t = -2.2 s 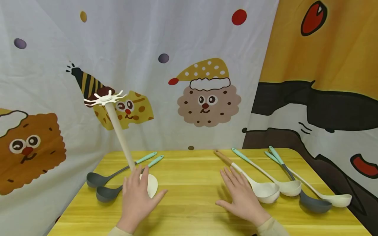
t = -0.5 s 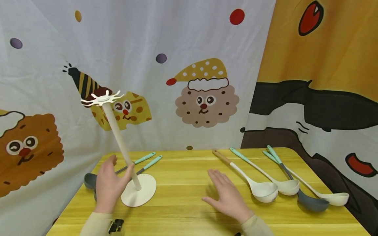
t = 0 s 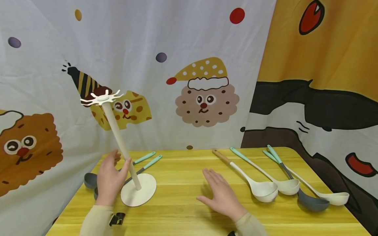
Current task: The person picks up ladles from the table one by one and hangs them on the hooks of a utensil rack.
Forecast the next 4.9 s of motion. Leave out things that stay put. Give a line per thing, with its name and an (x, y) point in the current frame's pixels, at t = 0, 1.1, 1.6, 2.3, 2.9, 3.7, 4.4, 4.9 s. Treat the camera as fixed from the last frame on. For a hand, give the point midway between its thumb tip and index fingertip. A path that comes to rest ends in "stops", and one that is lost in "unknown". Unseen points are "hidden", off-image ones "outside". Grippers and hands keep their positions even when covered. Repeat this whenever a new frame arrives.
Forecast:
white utensil rack: (122, 146) (122, 146) (132, 145) (165, 138) (185, 135) (200, 137) (204, 139) (204, 140)
left hand: (124, 156) (130, 157) (140, 157) (173, 150) (191, 148) (206, 150) (209, 152) (209, 152)
right hand: (201, 184) (197, 180) (201, 175) (214, 161) (219, 150) (224, 151) (227, 154) (227, 155)

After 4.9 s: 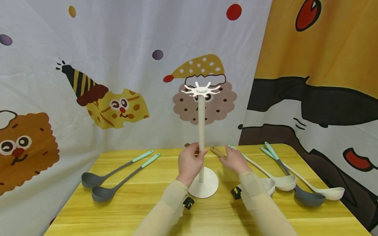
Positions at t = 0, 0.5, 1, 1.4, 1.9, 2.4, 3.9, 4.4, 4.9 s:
white ladle with wooden handle: (219, 153) (219, 153) (219, 153) (222, 157) (226, 160) (226, 161) (229, 154) (229, 151) (230, 148)
right hand: (225, 152) (225, 152) (225, 159) (227, 161) (230, 165) (231, 164) (228, 150) (228, 148) (230, 144)

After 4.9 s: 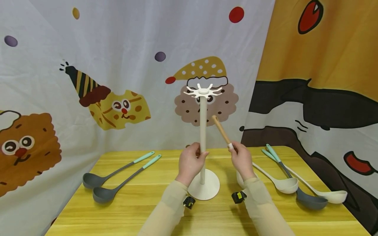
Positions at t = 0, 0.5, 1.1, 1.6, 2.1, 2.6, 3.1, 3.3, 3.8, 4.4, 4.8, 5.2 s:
white ladle with wooden handle: (232, 149) (233, 144) (234, 138) (234, 132) (234, 127) (231, 126) (227, 128) (225, 128) (222, 129) (221, 130) (219, 130) (217, 130)
right hand: (232, 146) (232, 141) (233, 134) (234, 128) (233, 123) (229, 123) (225, 124) (224, 125) (221, 126) stops

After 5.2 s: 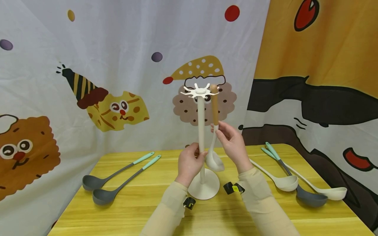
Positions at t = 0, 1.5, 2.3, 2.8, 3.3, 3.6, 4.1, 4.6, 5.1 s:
right hand: (216, 126) (223, 140) (230, 148) (233, 151) (235, 154) (236, 156) (239, 157) (243, 159) (246, 159)

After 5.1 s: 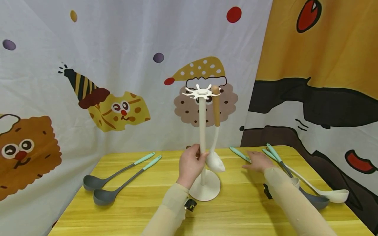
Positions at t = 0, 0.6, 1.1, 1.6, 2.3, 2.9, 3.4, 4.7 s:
right hand: (247, 160) (251, 163) (254, 168) (256, 168) (258, 166) (257, 166) (253, 168) (241, 159)

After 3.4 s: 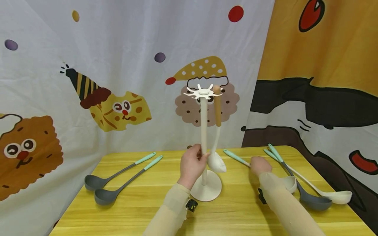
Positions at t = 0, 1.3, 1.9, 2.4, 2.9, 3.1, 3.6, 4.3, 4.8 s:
cream ladle with mint handle: (250, 166) (244, 160) (243, 156) (244, 153) (246, 149) (247, 148) (248, 140) (245, 134) (242, 133)
right hand: (255, 168) (242, 159) (241, 154) (244, 150) (246, 148) (247, 147) (249, 141) (245, 135) (240, 135)

